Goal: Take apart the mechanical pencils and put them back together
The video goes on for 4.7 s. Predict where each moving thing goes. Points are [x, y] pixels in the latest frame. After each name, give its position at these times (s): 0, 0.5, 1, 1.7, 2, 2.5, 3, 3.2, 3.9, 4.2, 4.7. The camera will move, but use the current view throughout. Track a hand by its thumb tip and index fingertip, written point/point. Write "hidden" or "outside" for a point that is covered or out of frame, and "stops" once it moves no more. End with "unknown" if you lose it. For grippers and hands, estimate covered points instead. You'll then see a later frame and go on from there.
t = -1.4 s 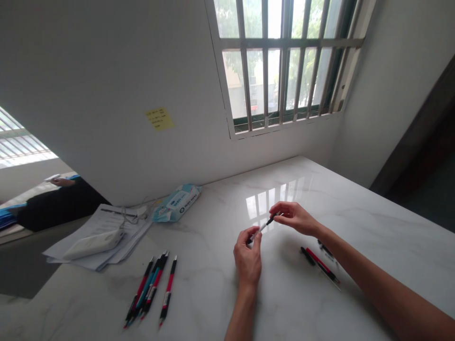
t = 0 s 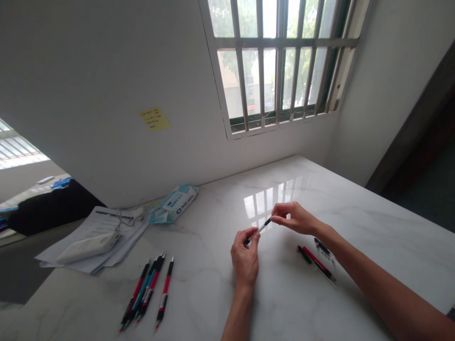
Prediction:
white and black mechanical pencil: [259, 230] [260, 231] [261, 230] [262, 234] [254, 245] [244, 275] [171, 294] [156, 299] [162, 291] stops
black pencil grip with metal tip: [268, 222] [270, 223] [269, 221] [270, 226] [262, 240] [257, 271] hidden hidden hidden [164, 306] [164, 306]
black pencil grip section: hidden hidden hidden hidden [294, 214] [294, 214] [294, 214] [294, 214] [294, 214] [292, 209] [290, 205]
left hand: [258, 233]/[258, 230] [259, 233]/[259, 230] [260, 233]/[259, 230] [260, 234]/[260, 233] [245, 238]/[242, 229] [213, 272]/[210, 259] [142, 314]/[139, 300] [138, 311]/[136, 302] [148, 302]/[146, 292] [142, 307]/[144, 297] [182, 298]/[183, 286]
right hand: [271, 220]/[273, 221] [271, 219]/[275, 224] [272, 223]/[272, 221] [271, 223]/[273, 226] [264, 239]/[267, 241] [264, 273]/[262, 274] [182, 307]/[179, 294] [162, 314]/[163, 301] [295, 203]/[290, 200] [292, 209]/[287, 205] [289, 201]/[287, 202]

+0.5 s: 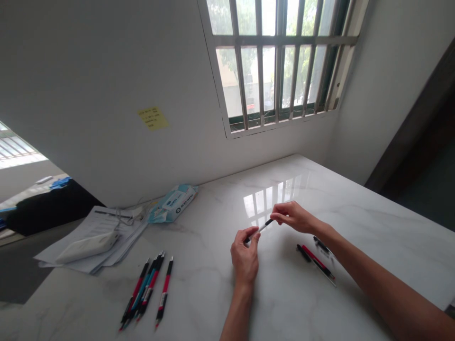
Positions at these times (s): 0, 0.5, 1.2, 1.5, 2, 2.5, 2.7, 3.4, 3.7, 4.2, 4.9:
white and black mechanical pencil: [259, 230] [260, 229] [261, 233] [253, 244] [243, 274] [170, 293] [155, 298] [162, 291] stops
black pencil grip with metal tip: [269, 222] [268, 219] [269, 225] [261, 238] [257, 270] hidden hidden hidden [163, 305] stops
black pencil grip section: hidden hidden hidden [293, 213] [293, 213] [293, 213] [293, 213] [293, 213] [291, 208] [289, 204] [250, 256]
left hand: [258, 232]/[258, 229] [259, 232]/[258, 228] [259, 233]/[259, 231] [244, 237]/[241, 227] [212, 271]/[209, 258] [141, 313]/[138, 300] [137, 311]/[135, 302] [147, 301]/[145, 292] [141, 306]/[143, 296] [181, 297]/[182, 285] [251, 260]/[250, 257]
right hand: [270, 217]/[274, 223] [271, 222]/[271, 220] [270, 221]/[272, 225] [263, 237]/[266, 240] [263, 272]/[261, 273] [181, 305]/[179, 293] [162, 313]/[162, 301] [294, 202]/[289, 199] [291, 207]/[287, 204] [288, 200]/[286, 201] [283, 208]/[281, 202]

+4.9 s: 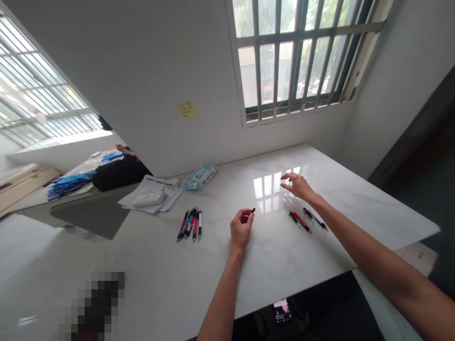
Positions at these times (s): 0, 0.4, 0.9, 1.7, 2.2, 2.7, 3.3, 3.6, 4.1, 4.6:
black pencil grip section: [252, 211] [250, 210] [249, 209] [248, 210] [239, 207] [242, 209] [245, 210] stops
small metal pencil tip: hidden [285, 187] [290, 180] [257, 209] [245, 218] [239, 230] [253, 205] [251, 207] stops
left hand: [253, 213]/[253, 213] [251, 213]/[251, 212] [249, 211]/[248, 211] [247, 210]/[248, 210] [238, 209]/[238, 208] unknown
right hand: [281, 185]/[280, 181] [288, 187]/[284, 187] [291, 181]/[290, 181] [258, 211]/[256, 210] [260, 215]/[254, 213] [241, 233]/[238, 237] [252, 205]/[253, 206] [251, 208]/[252, 207] [250, 209]/[250, 209] [251, 209]/[249, 211]

